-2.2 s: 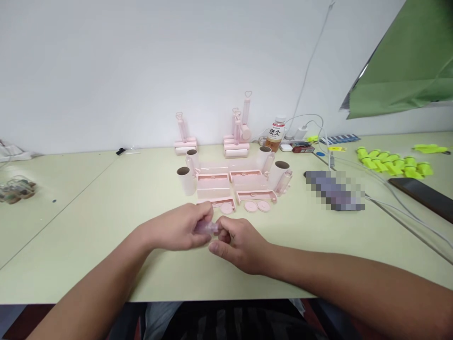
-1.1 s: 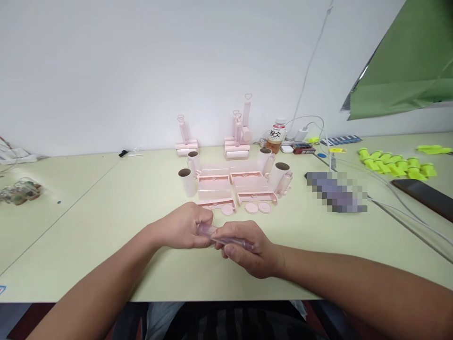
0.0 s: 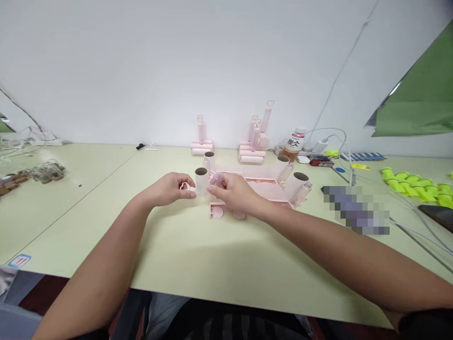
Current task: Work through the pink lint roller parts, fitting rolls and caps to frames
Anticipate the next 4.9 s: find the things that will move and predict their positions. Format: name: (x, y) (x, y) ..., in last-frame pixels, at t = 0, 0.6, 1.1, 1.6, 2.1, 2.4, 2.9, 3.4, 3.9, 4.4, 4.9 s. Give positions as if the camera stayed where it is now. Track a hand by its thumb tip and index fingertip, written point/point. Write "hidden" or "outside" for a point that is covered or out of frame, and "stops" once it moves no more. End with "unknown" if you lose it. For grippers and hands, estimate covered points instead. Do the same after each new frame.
translucent pink handle tube: (215, 183) (205, 186) stops
pink heart-loop handle cap: (188, 188) (187, 191) (193, 194) stops
left hand: (197, 194)/(192, 192) (191, 198)/(191, 194) (195, 200)/(193, 198) (203, 213)/(185, 210) (212, 218)/(197, 218) (213, 217)/(199, 217) (213, 215)/(199, 216) (214, 217)/(198, 217) stops
right hand: (209, 188)/(216, 190) (201, 193)/(210, 196) (215, 215)/(211, 212) (246, 231)/(248, 234) (238, 235)/(238, 230) (238, 235)/(236, 226) (238, 236)/(234, 225) (238, 236)/(233, 222) stops

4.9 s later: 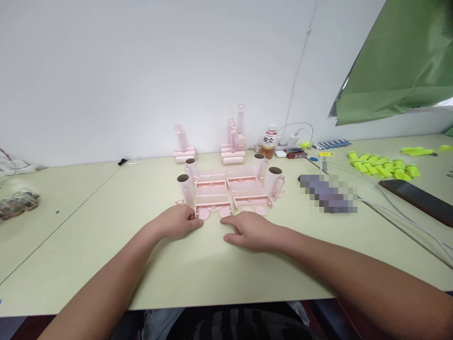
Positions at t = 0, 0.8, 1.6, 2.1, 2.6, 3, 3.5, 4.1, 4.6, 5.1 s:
white lint roll: (272, 180) (272, 180) (272, 180) (272, 180) (272, 180) (273, 180) (301, 147) (227, 197) (236, 204) (237, 206)
left hand: (203, 224)/(186, 224) (202, 223)/(186, 223) (202, 223)/(186, 224) (208, 224)/(192, 228) (237, 212)/(227, 219) (241, 218)/(231, 225) (247, 220)/(238, 229) (233, 198)/(225, 190) (245, 213)/(238, 200) (246, 217)/(239, 203)
right hand: (226, 237)/(221, 223) (226, 238)/(221, 223) (227, 232)/(220, 221) (290, 168)/(279, 169) (280, 177)/(269, 175) (278, 178)/(272, 176) (310, 159)/(307, 156) (259, 205)/(255, 205) (261, 214)/(261, 216) (264, 218)/(260, 220)

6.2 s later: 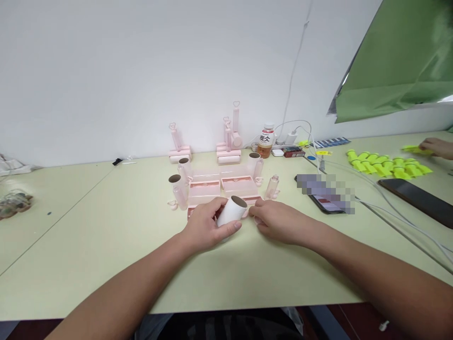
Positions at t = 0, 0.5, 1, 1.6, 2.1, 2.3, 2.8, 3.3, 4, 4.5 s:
white lint roll: (231, 212) (232, 211) (233, 212) (233, 216) (234, 217) (234, 219) (234, 214) (232, 215) (226, 225) (234, 232)
round pink end cap: hidden hidden (253, 198) (243, 205) (243, 207) (243, 209) (243, 204) (239, 205) (219, 205) (217, 216)
left hand: (238, 224)/(233, 208) (239, 224)/(233, 208) (239, 225)/(235, 207) (242, 230)/(238, 209) (243, 232)/(239, 212) (244, 233)/(240, 214) (241, 228)/(237, 209) (238, 226)/(234, 207) (231, 222)/(217, 205) (229, 221)/(208, 222)
right hand: (262, 223)/(251, 221) (260, 229)/(257, 229) (257, 203)/(263, 209) (250, 212)/(252, 213) (250, 214)/(250, 212) (249, 216)/(249, 214) (254, 212)/(254, 200) (257, 221)/(252, 196) (244, 219)/(240, 214) (244, 220)/(243, 217)

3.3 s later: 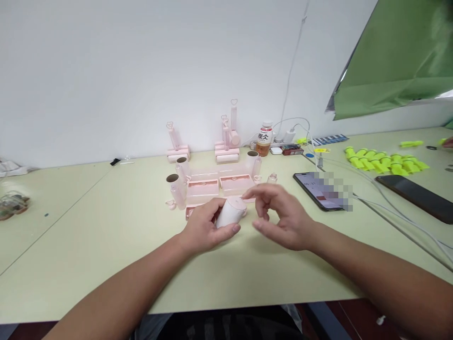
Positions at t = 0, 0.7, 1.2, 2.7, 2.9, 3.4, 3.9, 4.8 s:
white lint roll: (231, 213) (224, 224) (233, 231) (220, 195) (224, 198) (227, 197) stops
round pink end cap: (237, 203) (217, 204) (215, 215) (198, 192) (201, 194) (202, 196) (203, 196) hidden
round pink end cap: hidden (241, 211) (244, 214) (251, 196) (248, 200) (251, 196) (251, 195) (248, 187)
left hand: (237, 224)/(233, 206) (229, 221)/(215, 204) (227, 220)/(207, 220) (195, 187)/(204, 185) (203, 190)/(209, 188) (208, 193)/(211, 189) (208, 192)/(211, 189) (231, 208)/(224, 191)
right hand: (255, 219)/(250, 194) (243, 218)/(239, 212) (243, 218)/(242, 215) (248, 204)/(259, 204) (244, 209)/(256, 211) (249, 205)/(257, 210) (250, 204)/(254, 206) (253, 202)/(253, 195)

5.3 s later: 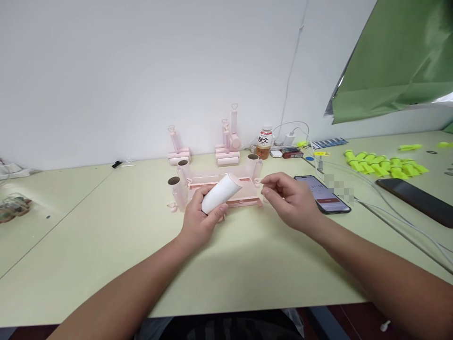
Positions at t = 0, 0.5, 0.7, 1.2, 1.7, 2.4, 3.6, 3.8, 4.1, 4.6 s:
white lint roll: (221, 194) (214, 190) (212, 188) (224, 192) (234, 199) (242, 211) (228, 218) (229, 214) (227, 208) (208, 199)
round pink end cap: (234, 180) (222, 170) (218, 168) (229, 171) (242, 180) (261, 202) (243, 217) (243, 212) (239, 201) hidden
pink roller frame: (245, 203) (247, 214) (251, 219) (245, 230) (244, 218) (246, 223) (247, 212) (247, 210) (239, 206) (220, 202)
left hand: (227, 204)/(218, 191) (209, 189)/(215, 201) (202, 183)/(214, 197) (216, 189)/(227, 206) (225, 199)/(231, 216) (234, 219)/(239, 208) (246, 233)/(228, 212) (242, 226)/(226, 210) (238, 217)/(226, 205) (218, 193)/(215, 199)
right hand: (264, 192)/(259, 190) (268, 211)/(268, 214) (267, 204)/(261, 203) (249, 207)/(256, 210) (248, 193)/(253, 204) (258, 197)/(257, 205) (242, 223)/(242, 212) (244, 218)/(240, 207) (258, 196)/(256, 188) (270, 191)/(269, 191)

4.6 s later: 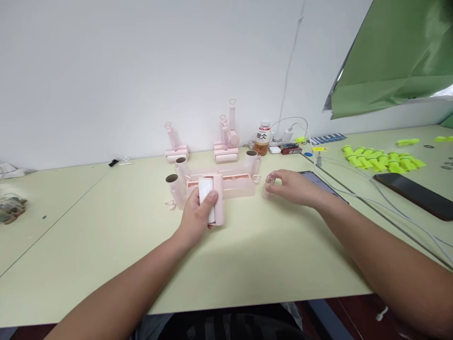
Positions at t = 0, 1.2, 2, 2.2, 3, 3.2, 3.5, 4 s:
white lint roll: (206, 196) (214, 202) (219, 205) (221, 203) (201, 195) (200, 194) (205, 197) (206, 199)
pink roller frame: (219, 199) (226, 207) (231, 211) (234, 207) (214, 196) (213, 196) (218, 199) (220, 202)
translucent pink handle tube: (268, 186) (245, 210) (247, 214) (257, 208) (241, 191) (240, 191) (245, 197) (247, 200)
pink heart-loop handle cap: (273, 189) (273, 189) (273, 189) (272, 187) (270, 180) (268, 185) (270, 197) (278, 201)
left hand: (217, 190)/(214, 196) (226, 198)/(221, 200) (233, 204)/(224, 201) (234, 202)/(224, 200) (213, 189)/(210, 194) (212, 188)/(211, 192) (219, 192)/(213, 195) (220, 193)/(215, 197)
right hand: (269, 187)/(268, 187) (245, 219)/(237, 211) (244, 217)/(243, 212) (256, 187)/(256, 192) (270, 177)/(276, 180) (267, 183)/(274, 186) (266, 199)/(261, 192) (276, 199)/(263, 194)

